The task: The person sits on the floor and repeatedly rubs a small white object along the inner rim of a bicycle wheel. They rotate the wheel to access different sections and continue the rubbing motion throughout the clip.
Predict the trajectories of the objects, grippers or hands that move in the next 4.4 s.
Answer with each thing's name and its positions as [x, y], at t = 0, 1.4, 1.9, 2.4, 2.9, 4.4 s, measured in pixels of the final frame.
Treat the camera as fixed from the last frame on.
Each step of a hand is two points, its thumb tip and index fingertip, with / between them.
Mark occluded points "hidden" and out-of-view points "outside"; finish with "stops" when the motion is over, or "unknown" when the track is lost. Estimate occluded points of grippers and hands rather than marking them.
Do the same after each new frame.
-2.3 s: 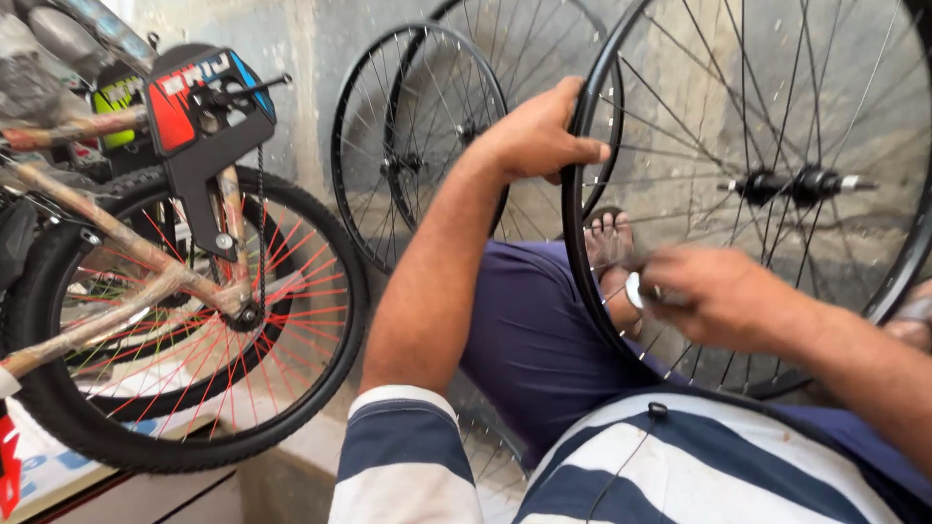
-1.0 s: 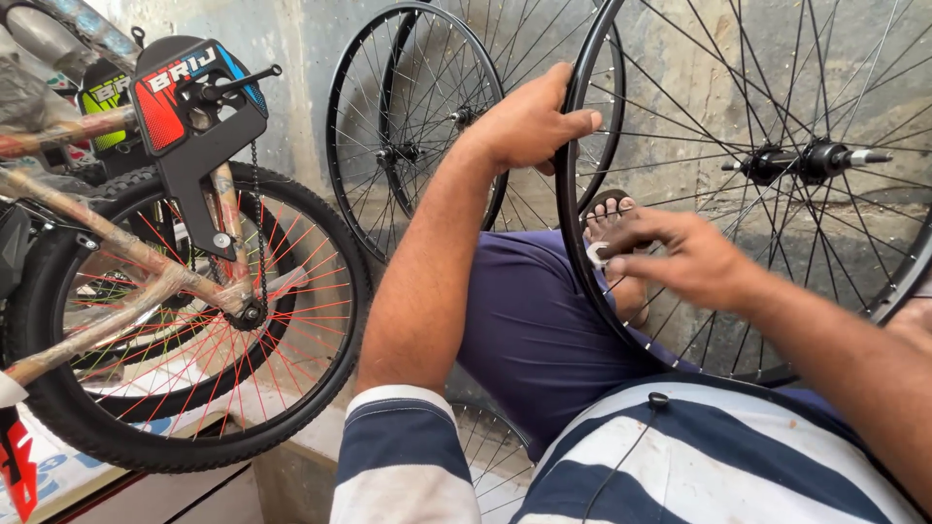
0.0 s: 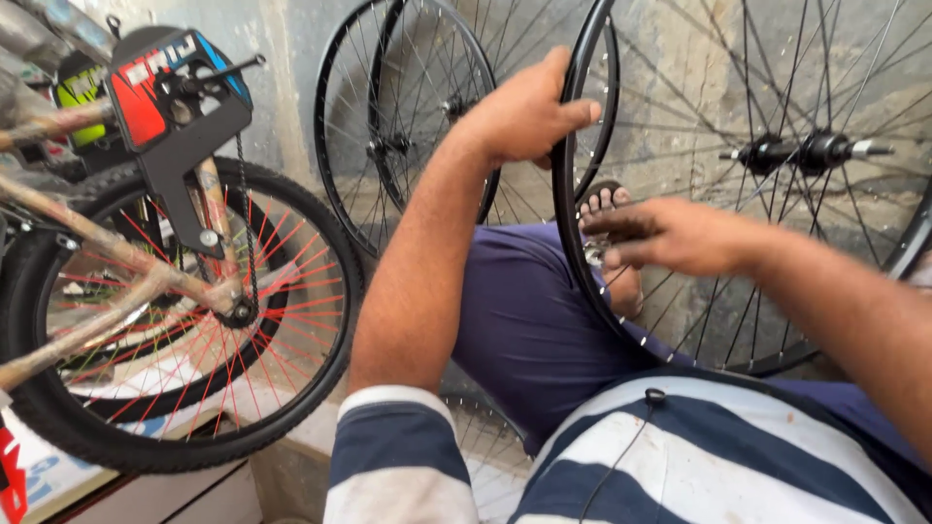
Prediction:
left hand: [600, 109]/[575, 86] [605, 109]/[586, 87] [610, 115]/[584, 85] [604, 107]/[575, 83] [597, 97]/[574, 85] [587, 76]/[561, 103]
right hand: [598, 272]/[573, 240] [615, 270]/[586, 232] [611, 249]/[596, 219] [606, 266]/[586, 233] [602, 275]/[596, 255] [600, 253]/[595, 212]

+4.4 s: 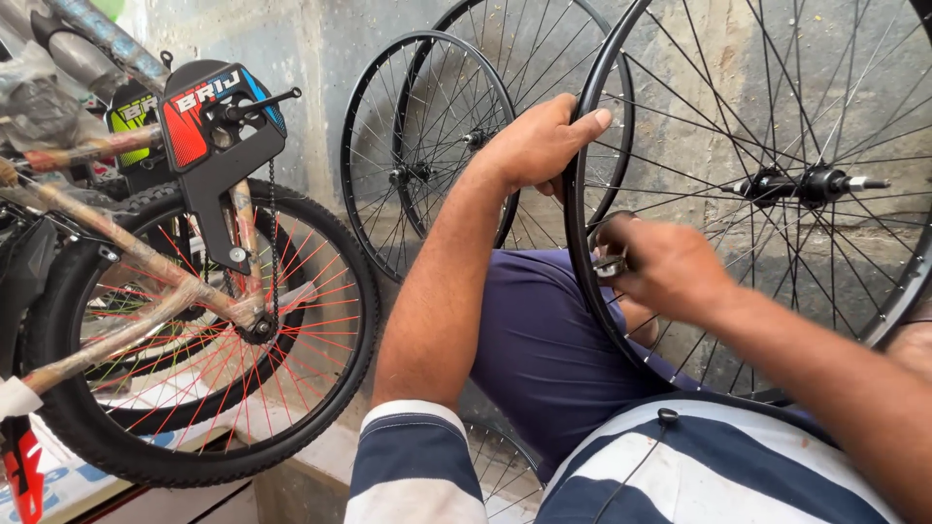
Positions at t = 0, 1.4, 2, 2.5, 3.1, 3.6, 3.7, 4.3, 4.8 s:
small round silver-white spoke wrench: [607, 263] [611, 266] [603, 269] [603, 271] [629, 295] [602, 267] [605, 269] [609, 270] [617, 279]
left hand: [608, 111]/[582, 136] [612, 116]/[583, 135] [609, 118]/[580, 137] [602, 129]/[575, 142] [615, 149]/[594, 92] [608, 103]/[585, 156] [605, 106]/[582, 158] [615, 86]/[583, 118] [615, 97]/[589, 118]
right hand: [618, 278]/[613, 239] [624, 287]/[621, 267] [616, 273]/[617, 256] [606, 276]/[592, 251] [639, 303]/[630, 289] [620, 274]/[608, 258] [621, 268]/[609, 252] [621, 294]/[621, 264] [618, 294]/[610, 264]

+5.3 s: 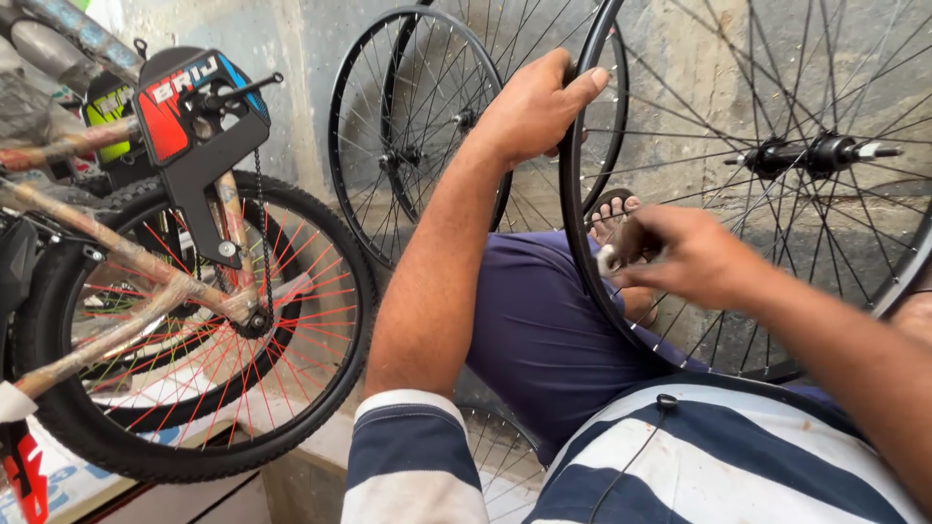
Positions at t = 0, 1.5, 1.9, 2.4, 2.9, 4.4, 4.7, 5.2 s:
small round silver-white spoke wrench: [609, 261] [614, 266] [617, 266] [611, 261] [638, 287] [595, 246] stops
left hand: [605, 71]/[579, 97] [611, 75]/[582, 92] [612, 75]/[581, 92] [610, 77]/[582, 92] [601, 116]/[586, 88] [591, 102]/[577, 77] [589, 103]/[571, 94] [588, 105]/[568, 108]
right hand: [614, 282]/[611, 259] [629, 273]/[614, 237] [625, 279]/[612, 248] [609, 282]/[585, 247] [648, 292]/[633, 267] [599, 272]/[586, 238] [607, 282]/[602, 255] [596, 271]/[585, 238]

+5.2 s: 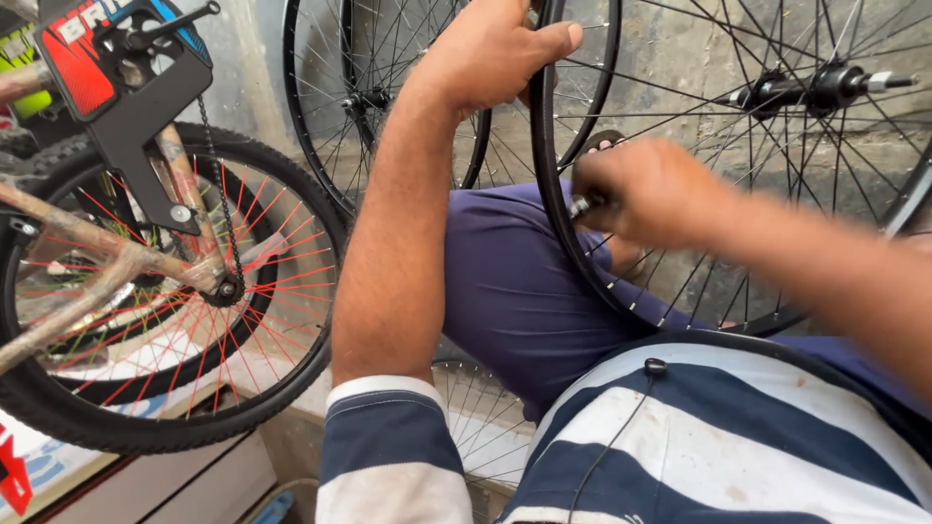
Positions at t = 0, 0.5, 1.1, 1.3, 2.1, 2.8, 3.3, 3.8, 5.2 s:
black spoked bicycle wheel: [792, 92] [801, 91] [809, 95] [811, 97] [801, 95] [797, 96] [791, 102] [787, 102] [792, 95]
small round silver-white spoke wrench: [584, 205] [595, 210] [600, 207] [602, 206] [602, 206] [649, 199] [618, 274] hidden [629, 268]
left hand: [576, 34]/[553, 37] [591, 34]/[554, 7] [599, 30]/[559, 6] [606, 30]/[566, 11] [598, 2]/[564, 10] outside/[559, 16] [576, 10]/[547, 24] [577, 12]/[550, 23] outside
right hand: [584, 226]/[572, 191] [601, 216]/[598, 180] [606, 238]/[597, 210] [607, 225]/[587, 190] [604, 244]/[581, 206] [655, 234]/[646, 207] [629, 281]/[605, 250] [636, 294]/[622, 277] [636, 279]/[616, 252]

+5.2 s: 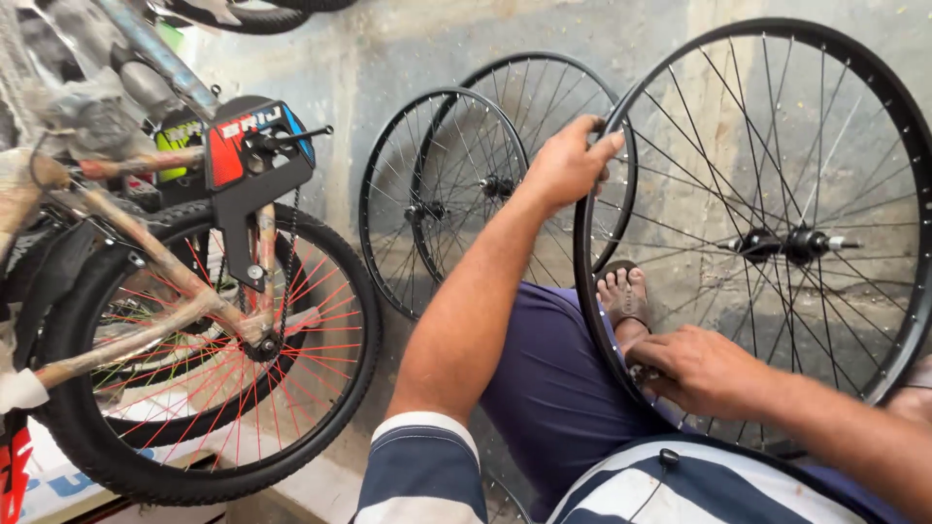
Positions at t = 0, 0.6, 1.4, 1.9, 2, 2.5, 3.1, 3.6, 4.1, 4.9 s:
small round silver-white spoke wrench: [642, 374] [621, 293] [604, 289] [606, 285] [606, 288] [607, 302] [617, 300] [612, 309] [616, 303] [614, 291]
left hand: [628, 137]/[612, 124] [617, 169]/[597, 195] [613, 148]/[603, 172] [612, 148]/[602, 170] [614, 149]/[604, 175] [619, 155]/[597, 178] [622, 153]/[605, 179] [621, 159]/[605, 182] [643, 125]/[621, 124] [626, 144]/[602, 172]
right hand: [649, 385]/[631, 358] [633, 312]/[628, 288] [608, 302]/[599, 295] [607, 313]/[593, 277] [618, 288]/[612, 273] [610, 323]/[589, 284] [625, 309]/[600, 285] [619, 308]/[613, 266] [625, 330]/[614, 301] [615, 306]/[612, 278]

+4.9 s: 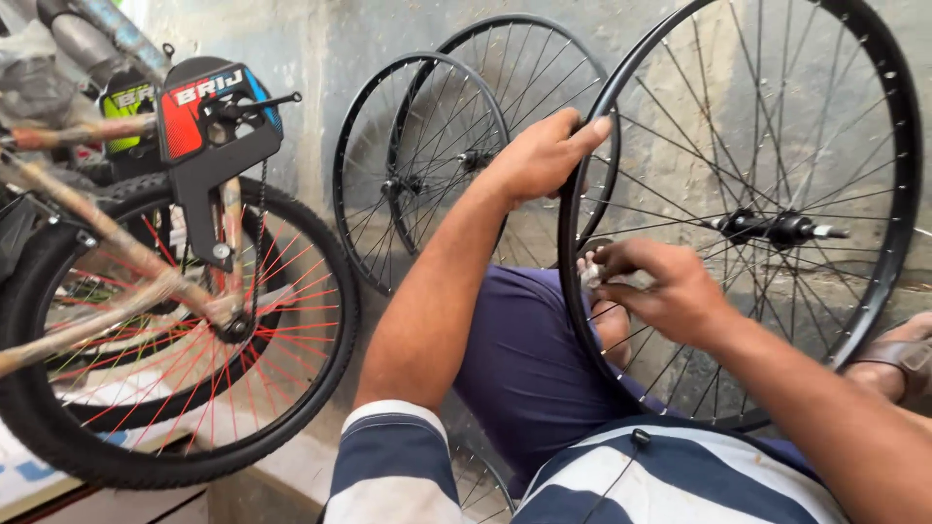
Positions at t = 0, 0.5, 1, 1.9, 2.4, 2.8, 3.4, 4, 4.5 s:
small round silver-white spoke wrench: [591, 274] [593, 284] [595, 281] [592, 285] [594, 281] [592, 292] [588, 284] [588, 286] [620, 286]
left hand: [608, 122]/[583, 150] [604, 132]/[578, 153] [610, 130]/[584, 153] [607, 132]/[587, 151] [615, 135]/[594, 150] [612, 139]/[589, 153] [604, 146]/[580, 159] [623, 94]/[596, 75] [604, 155]/[580, 181]
right hand: [592, 289]/[590, 260] [589, 298]/[582, 252] [594, 301]/[599, 271] [591, 289]/[591, 263] [598, 314]/[602, 291] [595, 321]/[582, 279] [596, 297]/[596, 264] [588, 303]/[582, 266] [630, 320]/[626, 297]

